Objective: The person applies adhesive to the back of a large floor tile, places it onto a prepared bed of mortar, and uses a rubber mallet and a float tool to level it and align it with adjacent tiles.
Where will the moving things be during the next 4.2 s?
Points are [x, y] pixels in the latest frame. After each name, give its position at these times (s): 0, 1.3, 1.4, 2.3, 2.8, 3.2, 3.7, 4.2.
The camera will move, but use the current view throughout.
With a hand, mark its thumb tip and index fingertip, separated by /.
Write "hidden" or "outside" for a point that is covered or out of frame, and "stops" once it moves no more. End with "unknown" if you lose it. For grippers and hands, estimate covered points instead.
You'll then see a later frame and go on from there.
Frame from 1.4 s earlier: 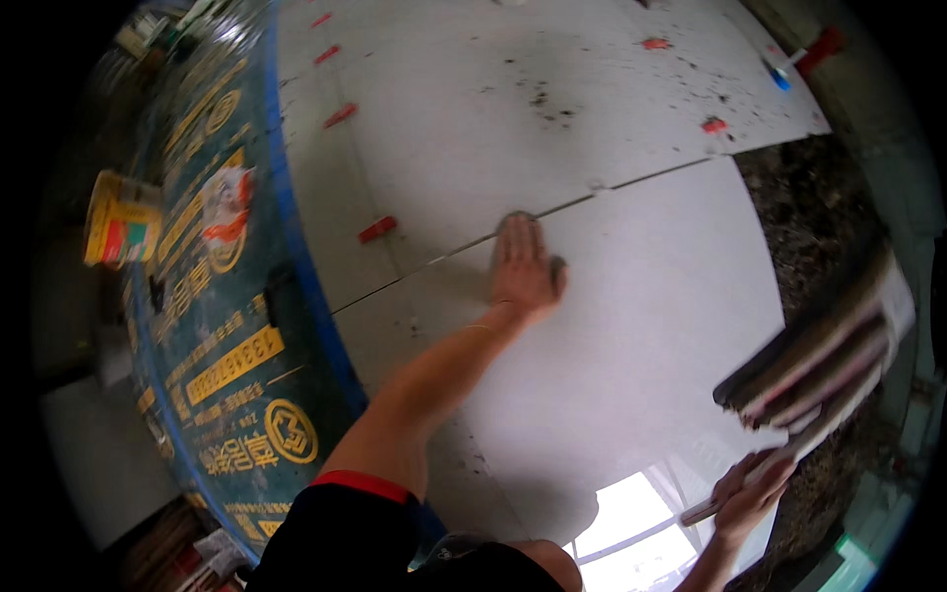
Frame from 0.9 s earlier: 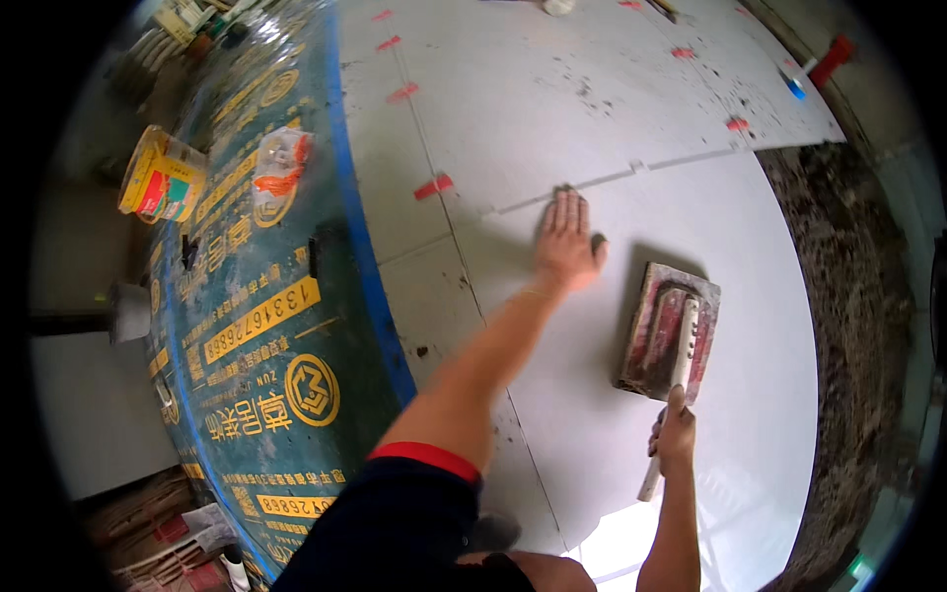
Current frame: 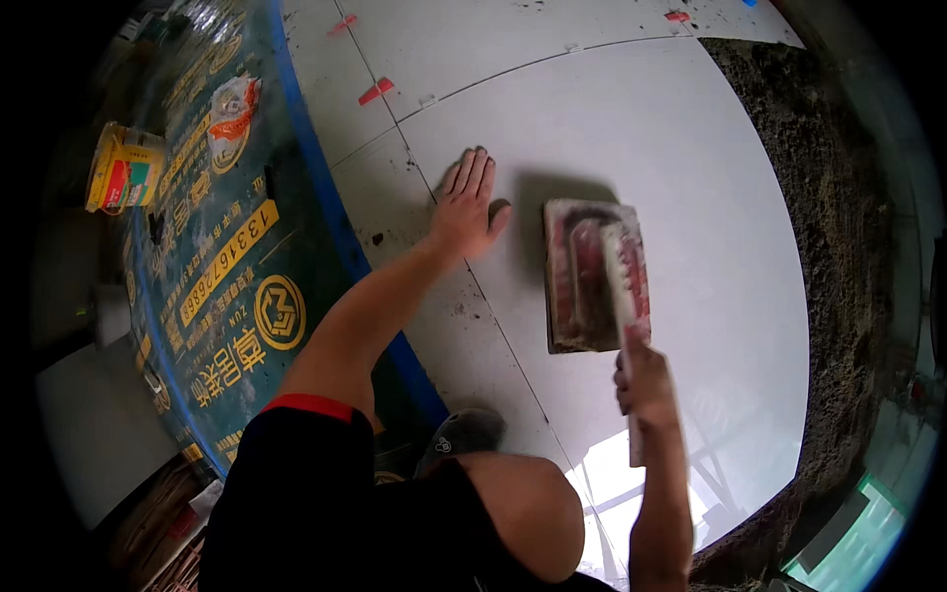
red rubber tile beater with white handle: [596, 278] [591, 236] [588, 209] [594, 235] [690, 266] [822, 478] [685, 408] [686, 406]
left hand: [504, 208]/[488, 163] [488, 216]/[462, 174] [487, 216]/[462, 174] [441, 155]/[423, 118] [549, 141]/[539, 104] [557, 162]/[555, 124] [567, 174]/[564, 132] [652, 334]/[674, 302]
right hand: [638, 342]/[626, 378] [617, 278]/[605, 313] [637, 252]/[624, 296] [638, 338]/[623, 367] [697, 349]/[656, 369] [773, 495]/[745, 478] [659, 430]/[622, 425] [539, 547]/[515, 548]

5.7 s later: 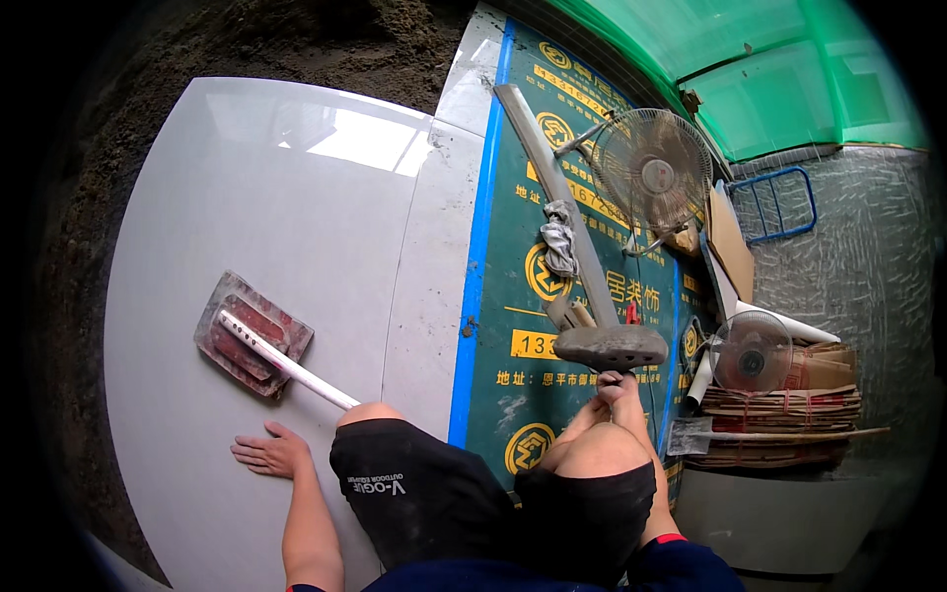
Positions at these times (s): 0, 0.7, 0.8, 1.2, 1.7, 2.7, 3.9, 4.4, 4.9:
red rubber tile beater with white handle: [254, 337] [254, 337] [254, 337] [254, 337] [254, 337] [254, 337] [244, 301] [165, 86] hidden
left hand: [263, 423]/[234, 440] [263, 423]/[234, 439] [264, 424]/[235, 439] [267, 425]/[237, 440] [270, 425]/[237, 440] [276, 420]/[241, 436] [292, 414]/[264, 431] [289, 403]/[257, 424] [293, 405]/[257, 423]
right hand: [617, 368]/[614, 368] [566, 409]/[563, 414] [565, 396]/[562, 401] [580, 321]/[578, 327] [574, 319]/[573, 325] [462, 331]/[462, 334] [274, 300]/[296, 298] [232, 138]/[246, 150] [185, 62]/[203, 83]

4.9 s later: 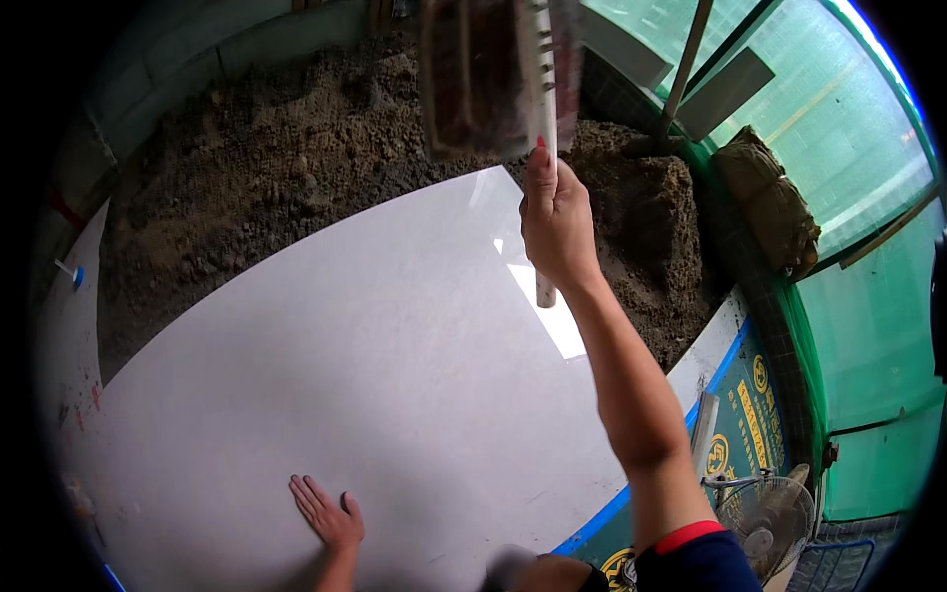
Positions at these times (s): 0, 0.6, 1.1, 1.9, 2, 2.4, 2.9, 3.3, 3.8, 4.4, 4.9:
red rubber tile beater with white handle: [500, 74] [511, 86] [490, 106] [530, 381] [542, 366] [554, 404] [515, 392] [458, 425] [513, 339] [354, 389] [332, 470]
left hand: [345, 498]/[305, 478] [346, 497]/[306, 478] [346, 495]/[306, 477] [339, 489]/[303, 474] [338, 488]/[303, 473] [339, 487]/[306, 472] [352, 489]/[312, 471] [318, 528]/[279, 497] [315, 556]/[273, 551] [317, 556]/[282, 552] [318, 562]/[283, 557]
right hand: [529, 191]/[524, 226] [525, 187]/[517, 217] [548, 191]/[542, 232] [550, 404]/[555, 433] [578, 388]/[579, 423] [579, 429]/[574, 454] [548, 421]/[552, 442] [502, 453]/[515, 474] [575, 422]/[561, 425] [449, 486]/[467, 491] [405, 468]/[425, 478]

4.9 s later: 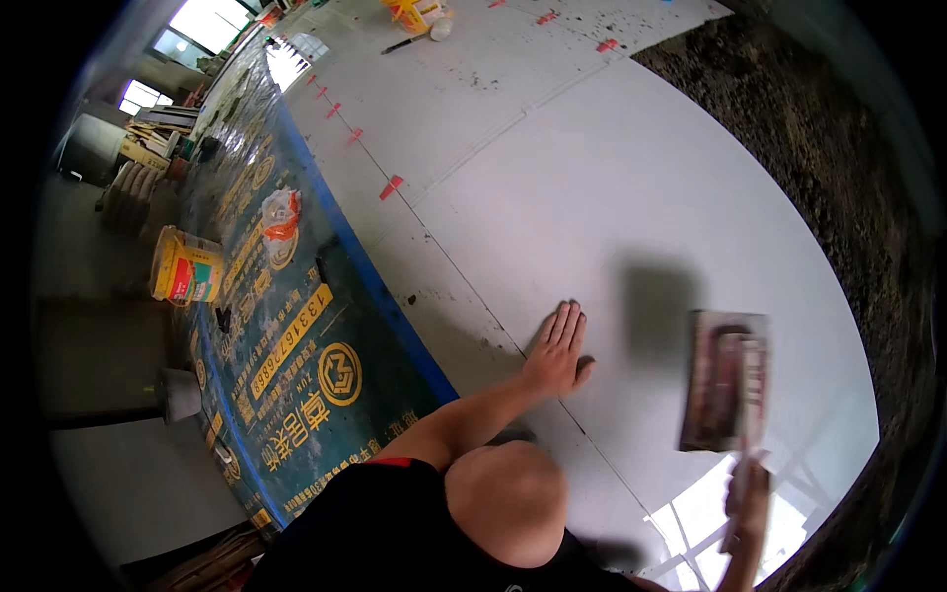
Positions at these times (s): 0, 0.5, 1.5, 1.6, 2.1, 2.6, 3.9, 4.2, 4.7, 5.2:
red rubber tile beater with white handle: [728, 383] [735, 371] [738, 249] [736, 248] [746, 200] [758, 222] [675, 44] [641, 91] [630, 101] [612, 145]
left hand: [592, 362]/[580, 318] [592, 369]/[579, 322] [545, 157]/[504, 142] [540, 152]/[498, 143] [534, 146]/[494, 143] [530, 150]/[491, 144] [538, 150]/[498, 144] [538, 146]/[500, 141] stops
right hand: [766, 460]/[746, 473] [741, 426]/[724, 449] [747, 288]/[735, 325] [745, 286]/[733, 322] [774, 233]/[761, 261] [774, 251]/[761, 277] [717, 81]/[715, 111] [676, 107]/[682, 133] [666, 120]/[672, 146] [638, 164]/[651, 197]

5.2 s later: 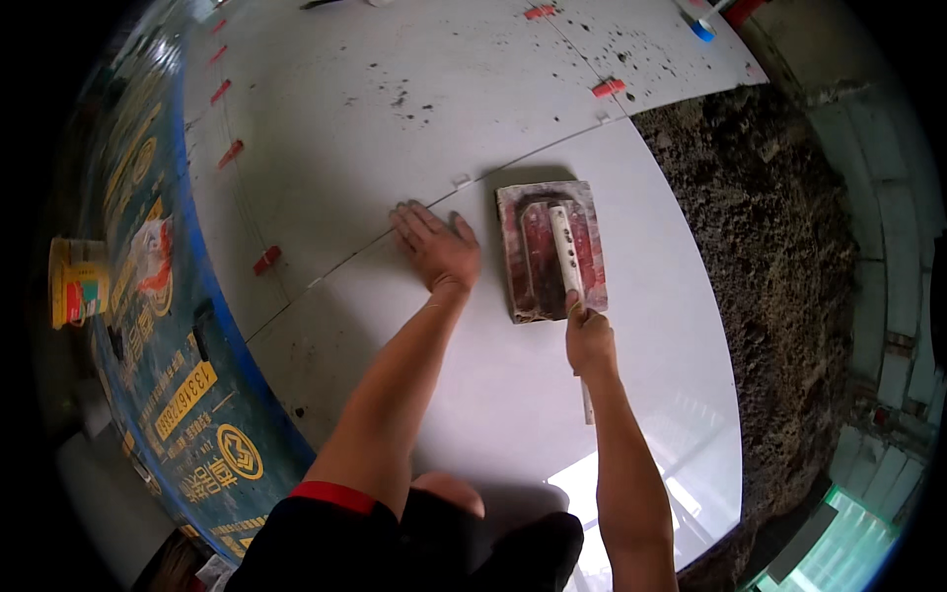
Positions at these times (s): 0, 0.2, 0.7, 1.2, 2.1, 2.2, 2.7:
red rubber tile beater with white handle: [552, 252] [554, 277] [544, 401] [443, 371] [530, 336] [439, 349] [525, 407]
left hand: [458, 217]/[413, 204] [466, 222]/[420, 200] [396, 358]/[364, 316] unknown
right hand: [575, 302]/[575, 331] [572, 324]/[571, 364] [598, 476]/[573, 493] [490, 413]/[494, 444] [517, 432]/[508, 449] [471, 382]/[484, 406] [544, 449]/[532, 474]

